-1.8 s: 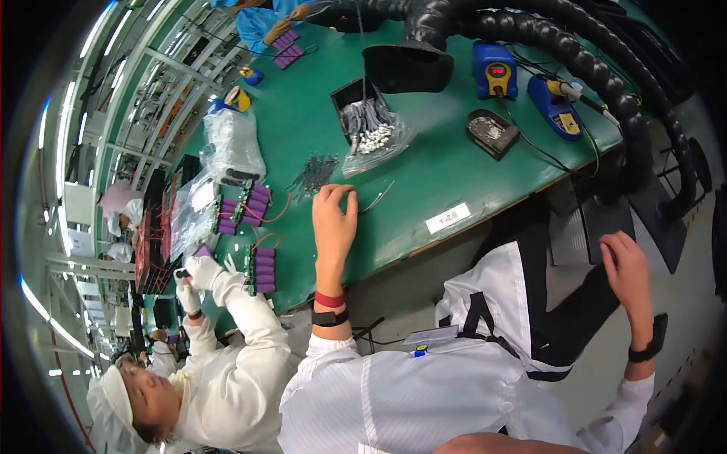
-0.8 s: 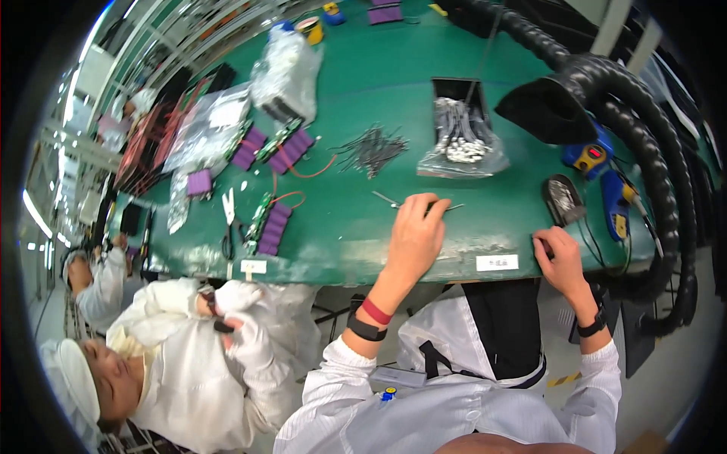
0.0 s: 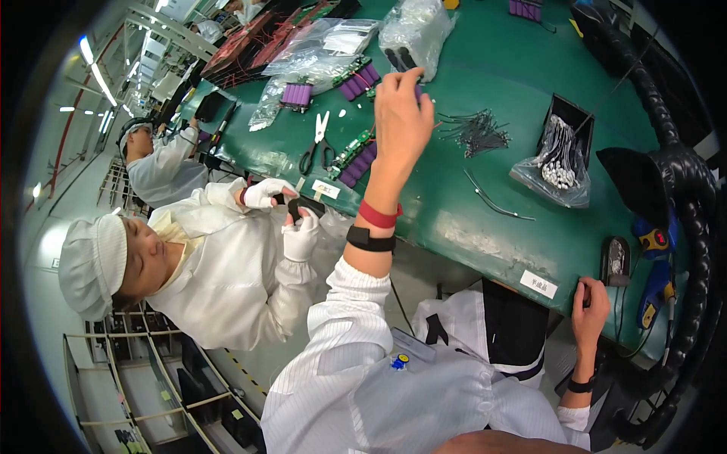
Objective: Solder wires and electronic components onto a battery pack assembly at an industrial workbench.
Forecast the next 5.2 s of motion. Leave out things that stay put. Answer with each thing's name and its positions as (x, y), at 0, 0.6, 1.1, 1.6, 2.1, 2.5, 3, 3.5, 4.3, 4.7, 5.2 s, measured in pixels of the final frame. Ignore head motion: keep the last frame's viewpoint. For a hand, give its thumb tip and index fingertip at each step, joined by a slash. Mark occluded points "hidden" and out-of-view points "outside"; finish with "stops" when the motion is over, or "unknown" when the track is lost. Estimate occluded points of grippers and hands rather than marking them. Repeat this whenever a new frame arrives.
purple battery pack with green circuit board: (400, 90) (400, 90) (400, 96) (401, 94) (391, 62) (496, 161) (555, 288) (570, 263) (569, 268) (570, 275) (569, 276)
left hand: (424, 95)/(419, 73) (369, 104)/(366, 81) (369, 110)/(363, 92) (385, 109)/(369, 99) (375, 88)/(363, 81) (432, 167)/(429, 144) (540, 262)/(569, 262) (543, 279)/(542, 245) (545, 263)/(558, 248) (541, 276)/(553, 259) (536, 277)/(554, 256)
right hand: (582, 286)/(584, 282) (578, 288)/(581, 287) (577, 292)/(580, 291) (577, 291)/(580, 290) (577, 288)/(580, 287) (587, 279)/(580, 272) (563, 298)/(557, 264) (571, 278)/(575, 252) (555, 292)/(559, 291) (521, 304)/(526, 289) (553, 295)/(560, 293)

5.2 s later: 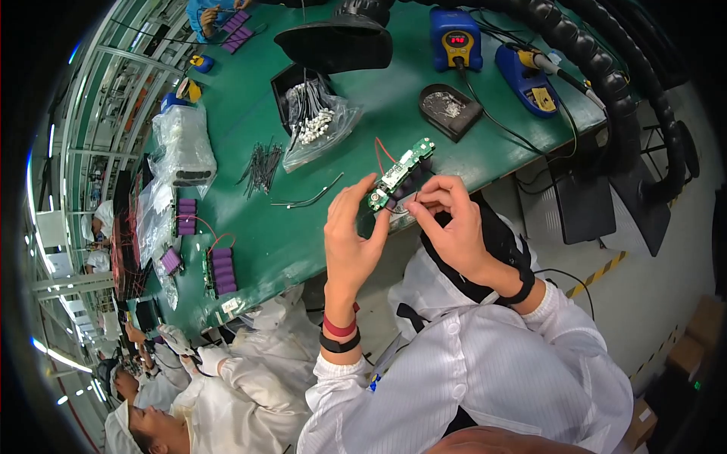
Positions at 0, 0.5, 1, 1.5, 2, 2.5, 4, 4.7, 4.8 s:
soldering iron with gray grip: (549, 66) (549, 66) (549, 66) (549, 66) (549, 66) (549, 66) (555, 69) (575, 159) (544, 191)
solder wire in black sleeve: (304, 40) (304, 40) (304, 40) (304, 40) (304, 40) (304, 40) (298, 72) (278, 140) (291, 138)
left hand: (384, 210)/(372, 180) (358, 175)/(359, 158) (378, 184)/(380, 171) (377, 185)/(378, 172) (360, 181)/(362, 171) (346, 178)/(347, 170) (302, 151)/(301, 137) (359, 200)/(364, 190) (370, 205)/(373, 194)
right hand: (413, 205)/(419, 195) (406, 194)/(406, 194) (399, 195)/(407, 202) (398, 192)/(404, 199) (399, 192)/(403, 198) (414, 185)/(411, 196) (549, 62)/(546, 54) (577, 165)/(576, 133) (534, 204)/(544, 164)

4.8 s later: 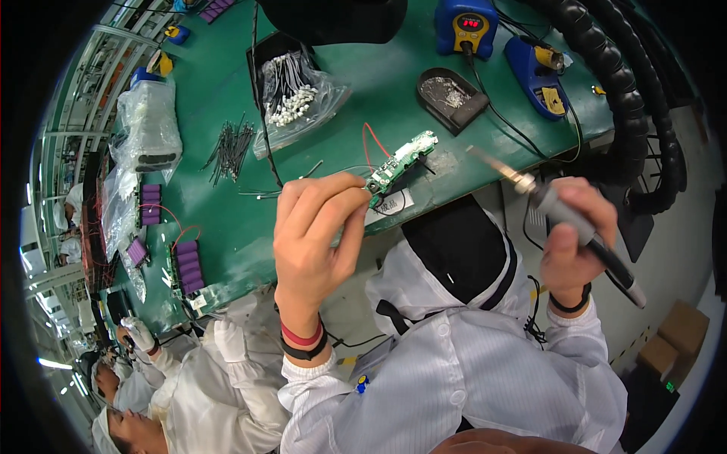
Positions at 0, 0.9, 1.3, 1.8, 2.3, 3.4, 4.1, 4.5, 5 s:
soldering iron with gray grip: (562, 212) (445, 218) (430, 216) (426, 211) (424, 211) (425, 210) (425, 210) (426, 209) (433, 210)
solder wire in black sleeve: (264, 123) (283, 163) (288, 164) (288, 160) (288, 156) (293, 156) (295, 154) (296, 153) (279, 153)
left hand: (357, 204)/(363, 194) (369, 206)/(372, 198) (367, 200)/(375, 193) (369, 197)/(375, 188) (370, 195)/(378, 186) (374, 196)/(376, 190) (373, 193)/(376, 187) (374, 193)/(379, 187) (357, 198)/(357, 190)
right hand: (550, 224)/(565, 181) (470, 229)/(483, 195) (470, 228)/(481, 190) stops

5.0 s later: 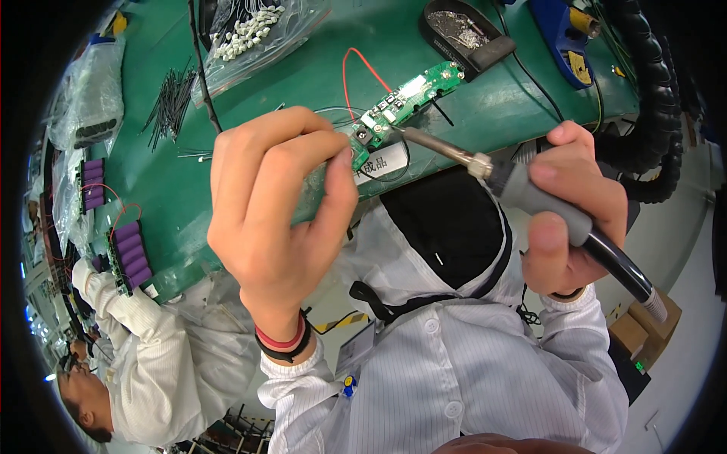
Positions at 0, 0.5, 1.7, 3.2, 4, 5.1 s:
purple battery pack with green circuit board: (398, 111) (398, 111) (398, 111) (342, 143) (340, 132) (348, 130)
soldering iron with gray grip: (544, 201) (612, 110) (615, 54) (608, 40) stops
solder wire in black sleeve: (201, 77) (210, 10) outside outside stops
left hand: (335, 153)/(337, 140) (202, 110)/(197, 103) (215, 31)/(215, 4) (396, 198)/(327, 146) (321, 159)/(313, 124) (335, 80)/(349, 68)
right hand: (519, 234)/(539, 169) (585, 109)/(589, 85) (605, 48)/(600, 39) (377, 200)/(380, 165) (419, 130)/(396, 103) (397, 140)/(406, 125)

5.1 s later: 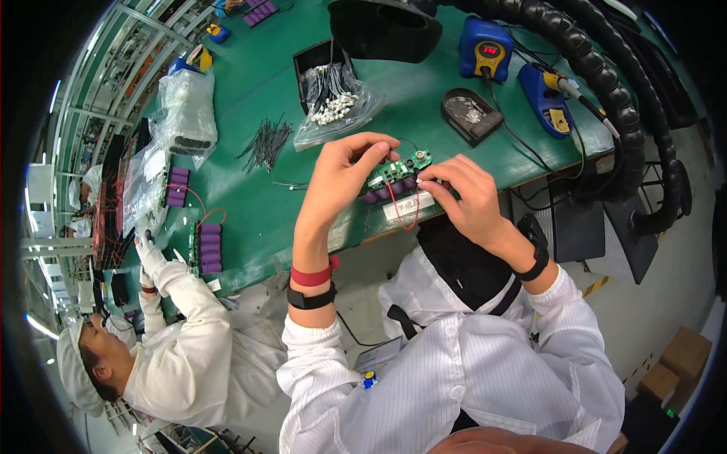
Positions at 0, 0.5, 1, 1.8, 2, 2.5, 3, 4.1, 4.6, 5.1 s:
left hand: (388, 148)/(395, 141) (385, 149)/(391, 143) (400, 185)/(394, 181) (383, 177)/(379, 161) (378, 182)/(371, 153) (372, 184)/(354, 143) (372, 181)/(346, 143) stops
right hand: (423, 186)/(428, 176) (417, 182)/(420, 174) (410, 188)/(414, 177) (410, 171)/(412, 162) (410, 163)/(412, 156) (410, 159)/(414, 154) (407, 161)/(406, 153) (403, 159)/(394, 148) (402, 164)/(395, 157) (413, 155)/(399, 155)

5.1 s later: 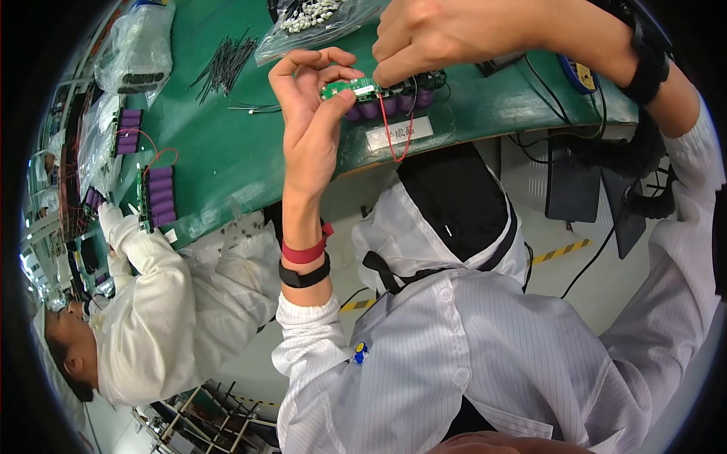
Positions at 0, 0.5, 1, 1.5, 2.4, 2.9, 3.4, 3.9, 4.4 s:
purple battery pack with green circuit board: (383, 94) (382, 93) (381, 96) (380, 99) (380, 93) (383, 99) (366, 100) (373, 99) (373, 97)
right hand: (416, 69)/(396, 67) (416, 69)/(399, 63) (419, 70)/(405, 59) (415, 87)/(410, 72) (459, 55)/(457, 46) (442, 147)/(410, 146) (449, 150)/(440, 139) (509, 134)/(528, 117) (478, 135)/(468, 123)

